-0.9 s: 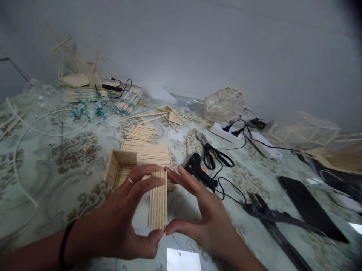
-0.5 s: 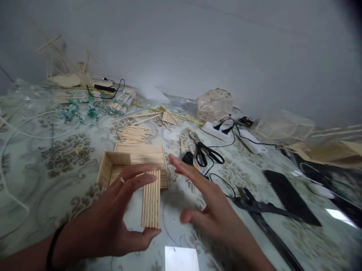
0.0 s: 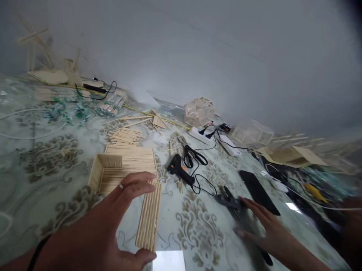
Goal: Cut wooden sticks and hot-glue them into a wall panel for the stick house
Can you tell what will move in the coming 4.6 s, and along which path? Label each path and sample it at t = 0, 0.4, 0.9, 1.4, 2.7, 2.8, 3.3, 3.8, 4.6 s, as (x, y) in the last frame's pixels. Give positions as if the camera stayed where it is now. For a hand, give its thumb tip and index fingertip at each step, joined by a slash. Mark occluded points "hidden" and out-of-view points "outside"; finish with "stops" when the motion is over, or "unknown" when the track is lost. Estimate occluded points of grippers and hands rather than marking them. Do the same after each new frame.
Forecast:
narrow panel of glued wooden sticks: (149, 215) (150, 231) (160, 247) (163, 246) (141, 229) (141, 223) (138, 203) (144, 204) (149, 204)
large black cutting shears: (240, 213) (225, 215) (189, 221) (189, 229) (224, 192) (234, 199) (231, 200) (227, 196) (227, 196)
left hand: (139, 237)/(152, 188) (142, 257)/(157, 205) outside/(155, 224) (148, 225)/(167, 198) (138, 253)/(153, 206) (136, 246)/(147, 208) (139, 226)/(145, 188) (147, 231)/(151, 180) (151, 250)/(154, 181)

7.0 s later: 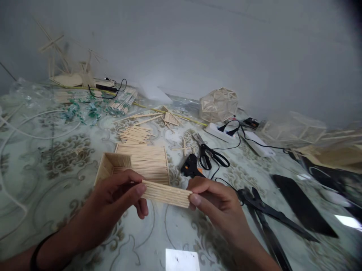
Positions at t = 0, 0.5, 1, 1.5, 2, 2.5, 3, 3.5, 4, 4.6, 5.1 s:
narrow panel of glued wooden sticks: (166, 194) (166, 195) (165, 194) (164, 193) (165, 195) (165, 193) (167, 197) (166, 197) (146, 214) stops
left hand: (147, 184)/(145, 196) (149, 185)/(145, 198) (147, 182)/(144, 187) (147, 182)/(145, 192) (146, 183)/(144, 192) (146, 182)/(142, 193) (148, 185)/(144, 195) (151, 195)/(153, 186) (155, 213)/(161, 215) (152, 214)/(153, 222) (150, 212)/(153, 220)
right hand: (188, 193)/(190, 204) (189, 194)/(190, 205) (187, 193)/(187, 201) (190, 195)/(191, 195) (189, 198)/(193, 201) (181, 196)/(182, 194) (184, 196)/(187, 203) (182, 196)/(186, 205) (161, 215)/(164, 222) (160, 217)/(162, 220) (160, 215)/(164, 218)

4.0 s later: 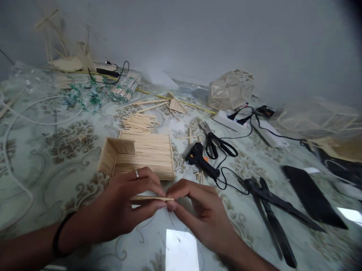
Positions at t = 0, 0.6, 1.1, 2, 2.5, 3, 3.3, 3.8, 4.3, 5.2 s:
narrow panel of glued wooden sticks: (149, 199) (147, 200) (148, 200) (150, 205) (153, 200) (155, 203) (155, 202) (156, 198) (156, 205) (166, 197)
left hand: (158, 198)/(164, 200) (156, 198)/(157, 206) (154, 197)/(157, 204) (161, 205)/(160, 212) (163, 203)/(162, 210) (164, 212)/(164, 208) (168, 217)/(162, 206) (155, 197)/(152, 204) (157, 203)/(154, 211) (159, 197)/(159, 200)
right hand: (165, 200)/(167, 207) (163, 202)/(166, 205) (163, 200)/(168, 203) (163, 212)/(168, 211) (168, 206)/(170, 208) (171, 203)/(173, 207) (172, 202)/(173, 206) (174, 194)/(175, 197) (163, 208)/(166, 204) (178, 197)/(178, 201)

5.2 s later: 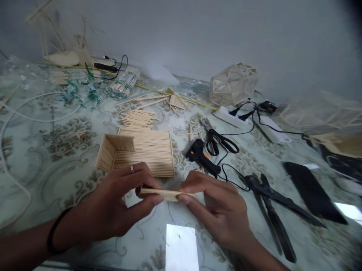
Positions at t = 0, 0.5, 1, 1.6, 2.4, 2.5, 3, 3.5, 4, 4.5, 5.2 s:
narrow panel of glued wooden sticks: (166, 194) (165, 196) (172, 186) (169, 181) (172, 180) (172, 180) (168, 185) (164, 188) (164, 194) (160, 193) (158, 186)
left hand: (159, 195)/(158, 198) (155, 191)/(151, 201) (156, 181)/(157, 188) (153, 173)/(157, 182) (156, 187)/(150, 181) (154, 186)/(149, 181) (149, 173)/(152, 162) (162, 217)/(169, 159) (161, 215)/(173, 165) (158, 210)/(174, 173) (155, 200)/(165, 166)
right hand: (179, 193)/(178, 198) (172, 201)/(174, 197) (180, 181)/(181, 190) (186, 171)/(189, 192) (188, 168)/(188, 189) (188, 168)/(188, 190) (176, 188)/(182, 200) (161, 200)/(171, 209) (154, 209)/(166, 223) (156, 204)/(168, 221) (198, 158)/(200, 141)

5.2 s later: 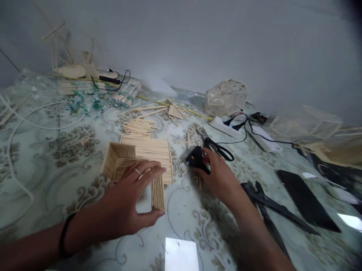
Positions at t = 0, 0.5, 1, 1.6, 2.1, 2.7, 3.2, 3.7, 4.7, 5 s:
narrow panel of glued wooden sticks: (158, 192) (158, 187) (160, 182) (160, 181) (160, 181) (161, 183) (162, 186) (163, 188) (164, 194) (164, 195)
black hot glue gun: (198, 160) (212, 166) (202, 190) (201, 197) (200, 196) (198, 194) (198, 192) (198, 190) (197, 186) (197, 185)
left hand: (156, 206)/(165, 172) (157, 201)/(160, 167) (161, 202)/(158, 162) (165, 206)/(159, 163) (167, 207)/(160, 164) (168, 212)/(161, 165) (169, 217)/(165, 168) (170, 221)/(166, 169) (171, 230)/(169, 173) (170, 230)/(169, 173)
right hand: (196, 166)/(198, 149) (196, 167)/(199, 156) (193, 203)/(184, 181) (194, 222)/(181, 190) (191, 220)/(180, 191) (189, 214)/(180, 189) (189, 211)/(180, 187) (187, 207)/(181, 186) (186, 199)/(182, 181) (186, 197)/(189, 179)

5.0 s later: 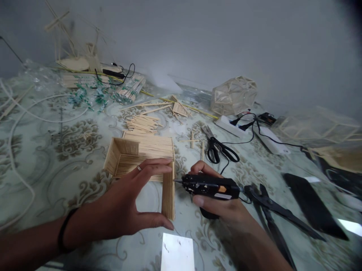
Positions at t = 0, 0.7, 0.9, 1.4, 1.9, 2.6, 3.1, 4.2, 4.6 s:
narrow panel of glued wooden sticks: (168, 193) (169, 197) (170, 198) (170, 200) (170, 201) (171, 212) (163, 220) (160, 188) (164, 192)
black hot glue gun: (210, 187) (214, 185) (214, 184) (216, 182) (216, 181) (199, 160) (200, 153) stops
single wooden stick: hidden hidden hidden hidden hidden hidden hidden (183, 182) (188, 169)
left hand: (173, 230)/(175, 172) (174, 235)/(172, 181) (173, 238)/(169, 185) (172, 238)/(169, 189) (172, 241)/(169, 190) (174, 255)/(169, 202) outside/(150, 209) (154, 208)/(163, 185) (163, 213)/(168, 176)
right hand: (192, 197)/(194, 179) (192, 195)/(198, 178) (194, 195)/(198, 177) (195, 190)/(199, 172) (193, 188)/(197, 172) (197, 158)/(201, 153) unknown

